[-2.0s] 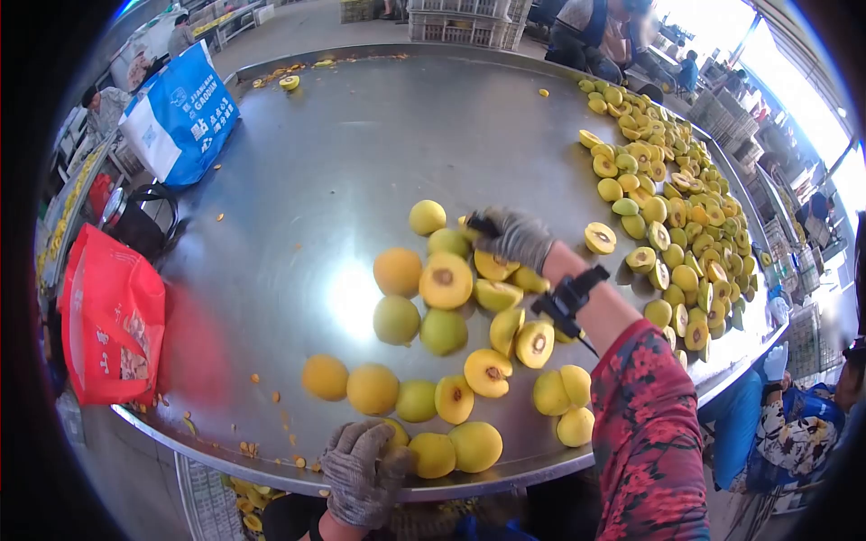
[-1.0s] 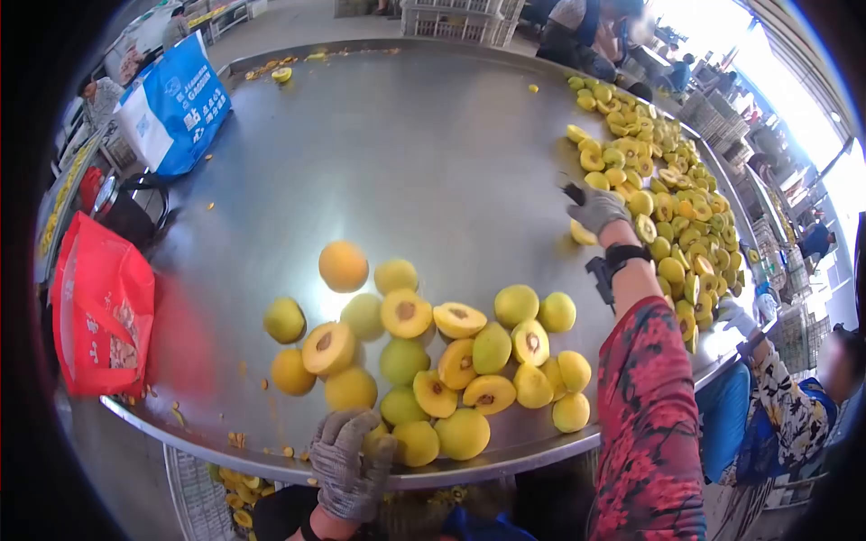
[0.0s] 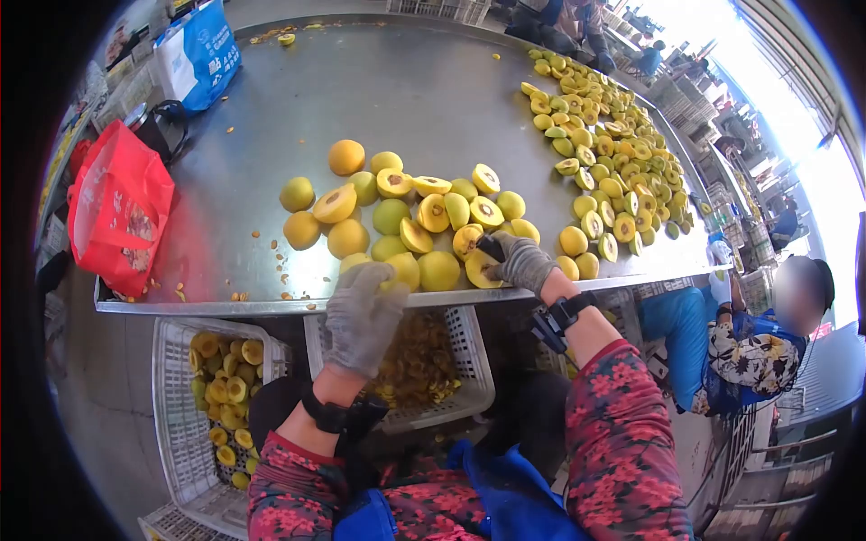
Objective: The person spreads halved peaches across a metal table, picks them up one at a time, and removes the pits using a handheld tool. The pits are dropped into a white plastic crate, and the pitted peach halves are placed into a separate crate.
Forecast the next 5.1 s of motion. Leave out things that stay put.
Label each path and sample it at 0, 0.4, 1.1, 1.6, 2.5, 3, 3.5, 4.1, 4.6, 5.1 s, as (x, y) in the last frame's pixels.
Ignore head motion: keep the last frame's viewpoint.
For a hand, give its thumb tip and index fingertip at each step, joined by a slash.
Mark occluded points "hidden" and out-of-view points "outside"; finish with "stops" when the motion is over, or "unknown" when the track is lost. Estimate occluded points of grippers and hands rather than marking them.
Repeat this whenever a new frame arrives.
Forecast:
black-handled pitting tool: (490, 248) (509, 228) (437, 327) (399, 327) (395, 356) (409, 362) (422, 363) (424, 367) (435, 367) (410, 373)
yellow peach half: (482, 268) (483, 263) (389, 302) (363, 313) (356, 322) (365, 326) (375, 323) (386, 323) (406, 327) (325, 297)
left hand: (398, 289)/(387, 274) (414, 286)/(412, 268) (367, 278)/(399, 269) (355, 289)/(372, 273) (398, 323)/(395, 288) (418, 326)/(413, 300) (430, 332)/(422, 302) (441, 327)/(430, 301) (432, 318)/(444, 301) (313, 274)/(345, 266)
right hand: (489, 272)/(491, 247) (484, 270)/(490, 238) (417, 360)/(435, 321) (385, 352)/(398, 322) (386, 391)/(382, 351) (409, 406)/(394, 391) (422, 397)/(421, 393) (420, 399)/(420, 395) (444, 406)/(427, 404) (436, 377)/(431, 369)

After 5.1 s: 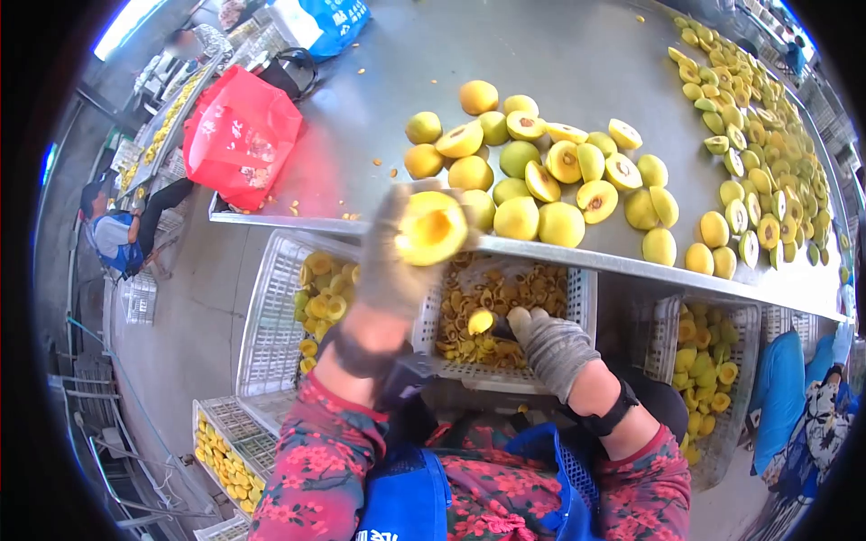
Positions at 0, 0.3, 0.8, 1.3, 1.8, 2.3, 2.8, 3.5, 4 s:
black-handled pitting tool: (501, 327) (519, 335) (507, 319) (512, 291) (517, 284) (510, 293) (499, 297) (513, 307) (503, 324)
yellow peach half: (475, 207) (475, 207) (477, 206) (461, 237) (504, 257) (503, 270) (501, 271) (510, 260) (502, 274)
left hand: (395, 187)/(437, 187) (309, 244)/(292, 228) (486, 226)/(475, 185) (436, 201)/(473, 201) (495, 224)/(513, 214) (488, 232)/(512, 232) (493, 245)/(508, 232) (525, 263)/(528, 240) (530, 282)/(528, 260)
right hand: (526, 340)/(524, 330) (547, 343)/(539, 330) (518, 337)/(520, 312) (493, 320)/(514, 291) (505, 303)/(515, 266) (494, 311)/(510, 286) (484, 317)/(498, 290) (492, 339)/(490, 310) (477, 353)/(486, 315)

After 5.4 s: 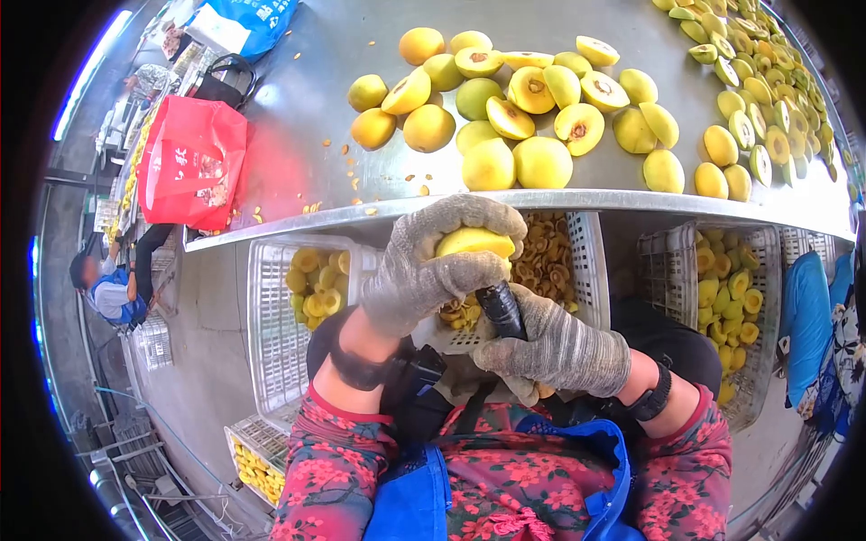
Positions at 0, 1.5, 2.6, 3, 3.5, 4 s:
black-handled pitting tool: (499, 307) (490, 345) (472, 308) (490, 299) (493, 314) (494, 315)
yellow peach half: (475, 248) (456, 263) (442, 228) (365, 212) hidden hidden
left hand: (504, 270)/(509, 225) (472, 300)/(517, 243) (423, 217)/(480, 185) (308, 182)/(374, 158) (336, 197)/(308, 158) (441, 145)/(433, 105)
right hand: (476, 352)/(481, 342) (471, 421)/(466, 386) (456, 391)/(451, 360) (475, 330)/(469, 269) (514, 316)/(511, 310) (515, 321)/(506, 310)

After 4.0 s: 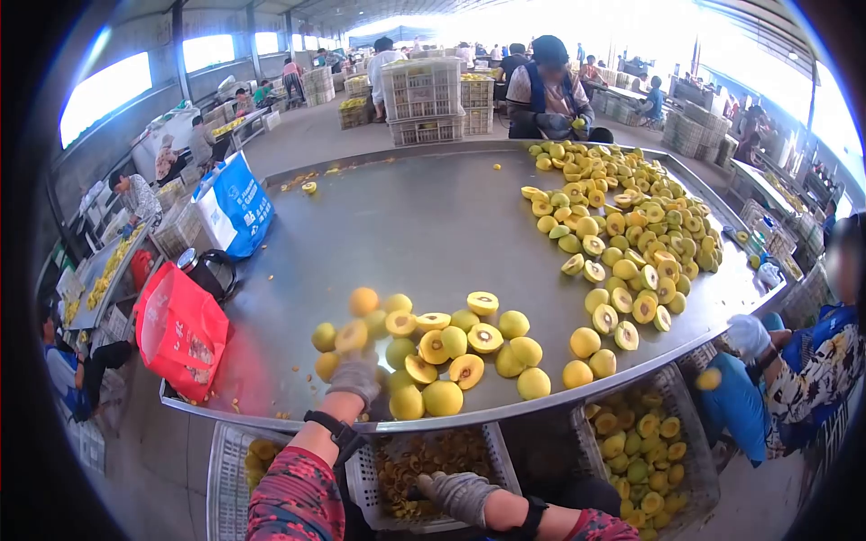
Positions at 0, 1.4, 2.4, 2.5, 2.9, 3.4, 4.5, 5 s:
black-handled pitting tool: (417, 491) (401, 437) (392, 452) (393, 453) (389, 458) (399, 467) (396, 470) (428, 492)
golden peach half: hidden (367, 415) (375, 432) (376, 433) (379, 433) (390, 438) (393, 441) (254, 440)
left hand: (376, 385)/(371, 357) (337, 399)/(367, 391) (354, 421)/(374, 405) (357, 422)/(374, 407) (363, 425)/(380, 411) (384, 430)/(403, 426) (377, 427)/(408, 424) (265, 440)/(251, 429)
right hand: (431, 493)/(425, 488) (386, 458)/(395, 425) (386, 459)/(390, 422) (384, 461)/(387, 427) (374, 475)/(377, 446) (387, 490)/(385, 457) (396, 497)/(395, 495) (447, 490)/(442, 486)

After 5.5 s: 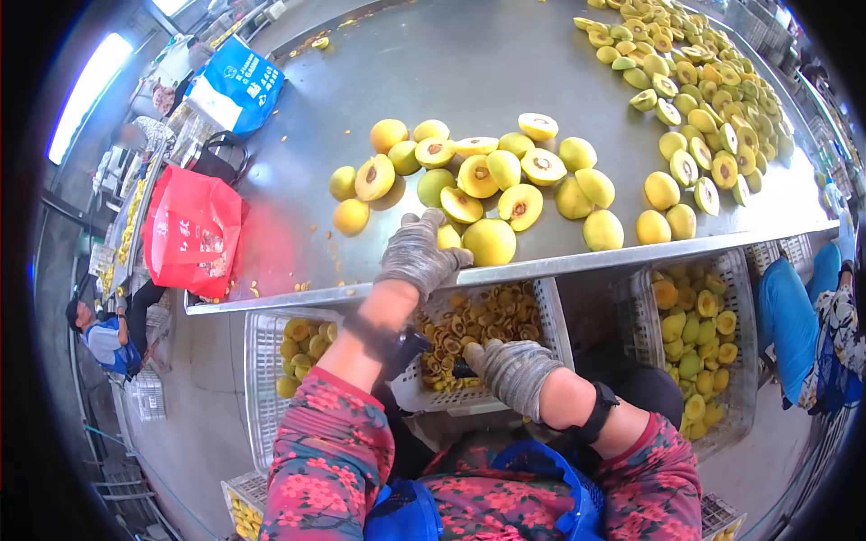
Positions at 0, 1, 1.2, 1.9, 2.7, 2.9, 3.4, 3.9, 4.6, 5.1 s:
black-handled pitting tool: (464, 368) (439, 323) (441, 332) (448, 339) (444, 361) (442, 366) (437, 372) (435, 365) (431, 359) (426, 356)
yellow peach half: (448, 241) (409, 306) (413, 313) (419, 300) (426, 316) (428, 324) (428, 328) (428, 320) (428, 307) (427, 305)
left hand: (468, 256)/(441, 220) (382, 278)/(422, 270) (392, 285)/(427, 278) (391, 297)/(419, 262) (440, 317)/(447, 299) (445, 330)/(451, 315) (430, 333)/(448, 314) (427, 315)/(443, 295) (404, 283)/(428, 274) (405, 283)/(428, 270)
right hand: (485, 370)/(478, 359) (428, 345)/(438, 311) (433, 350)/(440, 317) (431, 371)/(439, 325) (430, 384)/(428, 344) (427, 396)/(422, 376) (431, 407)/(435, 411) (424, 406)/(428, 401) (410, 391)/(417, 379) (410, 393)/(423, 397)

